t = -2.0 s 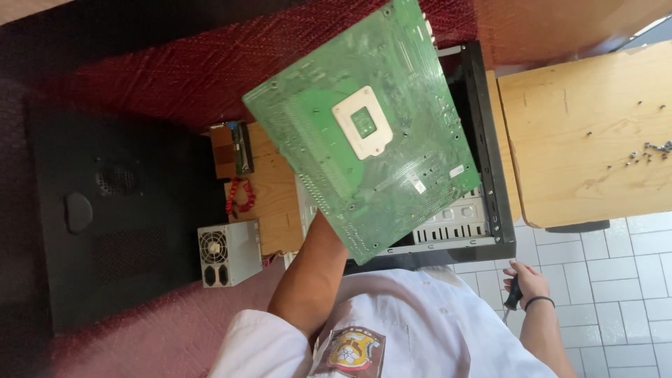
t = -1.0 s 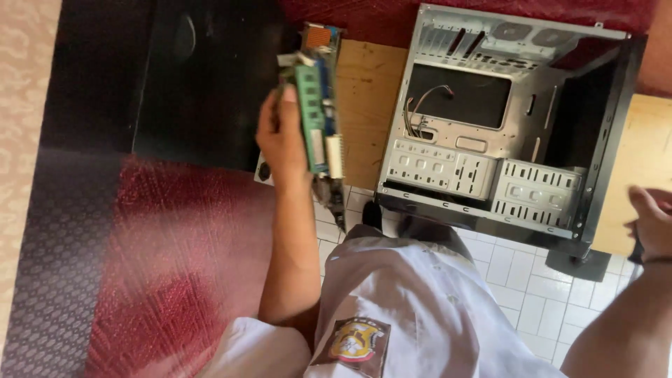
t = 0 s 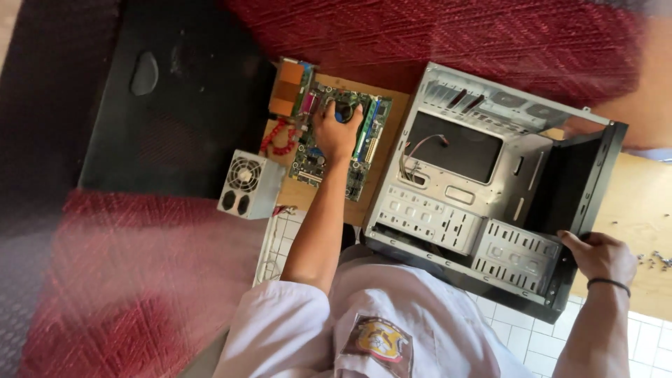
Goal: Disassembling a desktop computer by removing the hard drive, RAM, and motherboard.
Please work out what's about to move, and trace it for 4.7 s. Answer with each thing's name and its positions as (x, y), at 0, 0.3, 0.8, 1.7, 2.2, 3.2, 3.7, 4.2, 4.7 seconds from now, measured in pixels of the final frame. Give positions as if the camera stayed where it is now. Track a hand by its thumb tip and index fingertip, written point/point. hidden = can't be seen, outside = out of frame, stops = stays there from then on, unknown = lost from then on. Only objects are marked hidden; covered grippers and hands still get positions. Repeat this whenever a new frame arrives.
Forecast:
green motherboard with CPU fan: (340, 142) (344, 134) (322, 146) (316, 155) (389, 126) (448, 129) stops
red and black screwdriver: hidden hidden (635, 321) (569, 240) (628, 235) hidden hidden hidden hidden
green RAM stick: (366, 128) (370, 127) (347, 144) (339, 153) (415, 175) (470, 183) stops
left hand: (359, 108)/(334, 101) (364, 107)/(338, 98) (339, 123)/(314, 115) (329, 133)/(304, 126) (412, 143)/(400, 107) (420, 175)/(349, 109) (410, 177)/(348, 116) (398, 180)/(340, 110) (399, 184)/(341, 107)
right hand: (561, 231)/(580, 242) (588, 237)/(596, 248) outside (548, 252)/(566, 258) (548, 175)/(543, 155) (541, 182)/(519, 173) (505, 189)/(527, 161) (540, 185)/(509, 155) (548, 185)/(513, 151)

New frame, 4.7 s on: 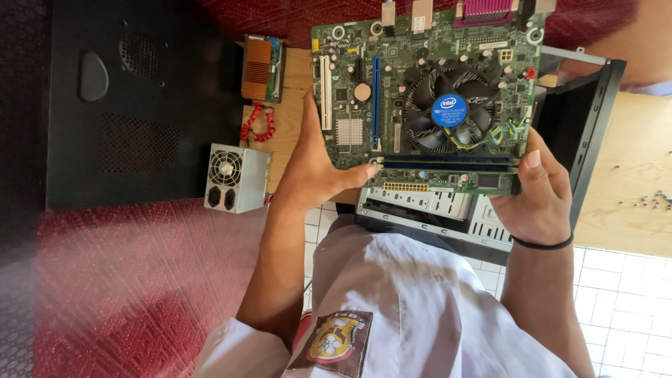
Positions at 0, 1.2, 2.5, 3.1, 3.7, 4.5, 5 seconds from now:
green motherboard with CPU fan: (422, 105) (413, 110) (279, 129) (207, 218) (233, 224) stops
green RAM stick: (447, 160) (442, 164) (327, 103) (306, 90) (293, 81) (281, 70) (281, 70)
green RAM stick: (447, 166) (441, 167) (416, 93) (337, 79) (318, 76) (308, 80) (310, 78)
left hand: (378, 167)/(307, 91) (314, 120)/(306, 107) (222, 166)/(222, 155) (163, 263)/(176, 254) (187, 257)/(186, 274) (189, 259)/(201, 286) (185, 258)/(184, 267)
right hand: (533, 153)/(496, 117) (522, 152)/(483, 125) (441, 65)/(448, 72) (338, 98)/(325, 72) (333, 89)/(317, 70) (308, 85)/(316, 69) (315, 82)/(321, 73)

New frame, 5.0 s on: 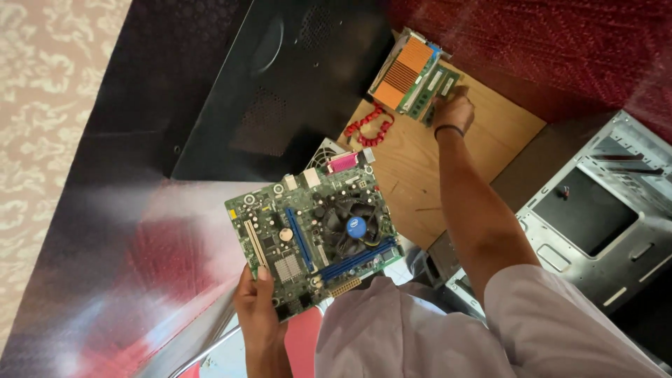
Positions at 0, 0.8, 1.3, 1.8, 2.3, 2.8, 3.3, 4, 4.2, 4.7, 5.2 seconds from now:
green motherboard with CPU fan: (315, 237) (380, 212) (561, 223) (484, 200) (476, 219) (471, 207) (450, 187) (457, 176) (455, 174) (468, 190) (498, 211)
left hand: (264, 269)/(248, 260) (306, 239)/(311, 220) (383, 250)/(435, 262) (401, 219)/(408, 196) (393, 220)/(418, 198) (394, 208)/(425, 194) (407, 230)/(395, 187) (416, 238)/(383, 196) (417, 238)/(380, 193) (423, 248)/(382, 198) (433, 257)/(391, 201)
right hand: (439, 102)/(449, 94) (498, 209)/(468, 188) (645, 311)/(612, 277) (528, 286)/(530, 258) (469, 341)/(513, 280) (465, 314)/(490, 291) (519, 292)/(496, 300) (501, 275)/(500, 282) (503, 274)/(503, 287) (506, 280)/(497, 290) (509, 287)/(496, 268)

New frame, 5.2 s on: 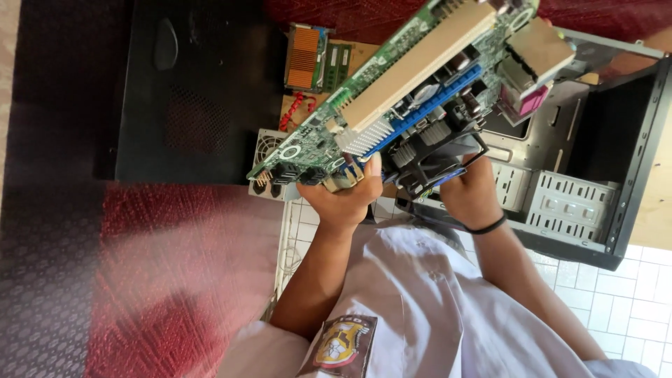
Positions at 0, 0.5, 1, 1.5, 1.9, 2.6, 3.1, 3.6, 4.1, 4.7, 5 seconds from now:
green motherboard with CPU fan: (404, 100) (400, 101) (395, 103) (357, 81) (364, 75) (390, 89) (391, 92) (353, 82) (385, 94) (449, 119) (487, 127)
left hand: (378, 166)/(323, 135) (383, 168)/(322, 132) (385, 168)/(318, 128) (336, 133)/(286, 126) (307, 99)/(306, 116) (314, 115)/(335, 109) (330, 132)/(350, 105) (335, 128)/(313, 110) (379, 162)/(324, 123) (411, 169)/(400, 131) (415, 176)/(416, 141)
right hand: (445, 157)/(428, 148) (438, 158)/(420, 142) (441, 160)/(424, 149) (449, 152)/(443, 169) (453, 165)/(468, 159) (485, 137)/(478, 137) (489, 140)/(481, 121) (513, 121)/(485, 154) (469, 107)/(460, 144) (495, 109)/(496, 139) (497, 117)/(513, 136)

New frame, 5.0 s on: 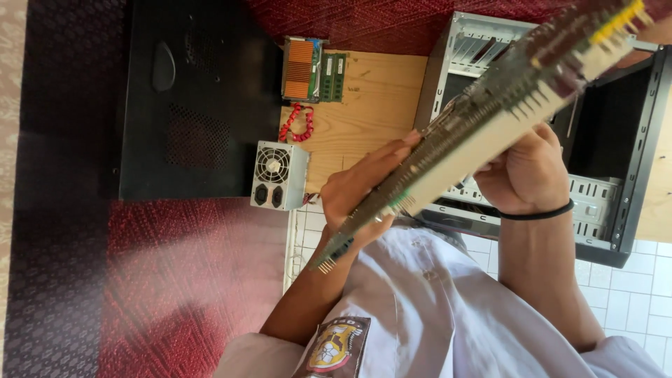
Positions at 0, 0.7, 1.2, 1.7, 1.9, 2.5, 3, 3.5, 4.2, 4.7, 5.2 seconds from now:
green motherboard with CPU fan: (472, 131) (428, 110) (433, 125) (428, 124) (423, 126) (404, 91) (393, 105) (396, 108) (391, 107) (414, 130) (451, 115)
left hand: (402, 184)/(401, 150) (406, 167)/(383, 163) (406, 163)/(400, 144) (401, 163)/(392, 144) (399, 169)/(388, 147) (399, 150)/(359, 139) (380, 130)/(372, 147) (386, 131)/(356, 167) (382, 129)/(365, 159) (366, 117)/(364, 114) (367, 131)/(404, 119)
right hand: (485, 120)/(501, 138) (504, 101)/(496, 104) (476, 92)/(473, 95) (459, 101)/(464, 97) (463, 108)/(468, 98) (484, 114)/(479, 99) (396, 145)/(409, 120) (405, 136)/(402, 126) (412, 137)/(410, 130) (519, 103)/(524, 55) (513, 142)/(490, 151)

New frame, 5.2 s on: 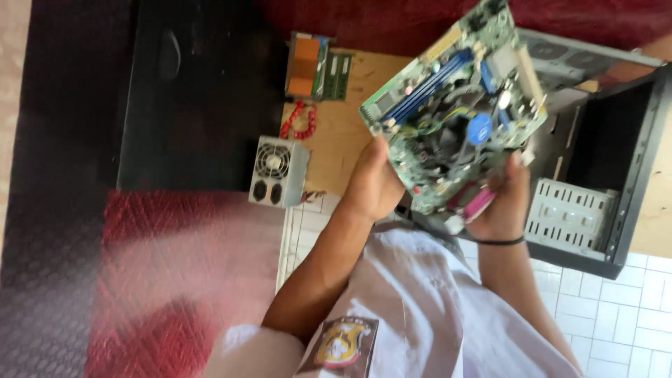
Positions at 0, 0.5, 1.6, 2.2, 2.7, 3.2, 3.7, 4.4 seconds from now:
green motherboard with CPU fan: (457, 116) (446, 116) (442, 117) (431, 116) (432, 112) (425, 123) (459, 133) (416, 120)
left hand: (372, 127)/(410, 117) (398, 139)/(396, 132) (407, 138)/(403, 131) (401, 141)/(397, 132) (400, 132)/(397, 115) (379, 115)/(376, 105) (365, 116)/(404, 110) (394, 150)/(383, 146)
right hand: (517, 146)/(494, 154) (533, 142)/(521, 146) (423, 132)/(440, 122) (417, 133)/(422, 126) (420, 126)/(423, 119) (466, 134)/(474, 110) (532, 132)/(528, 149) (531, 131)/(531, 127)

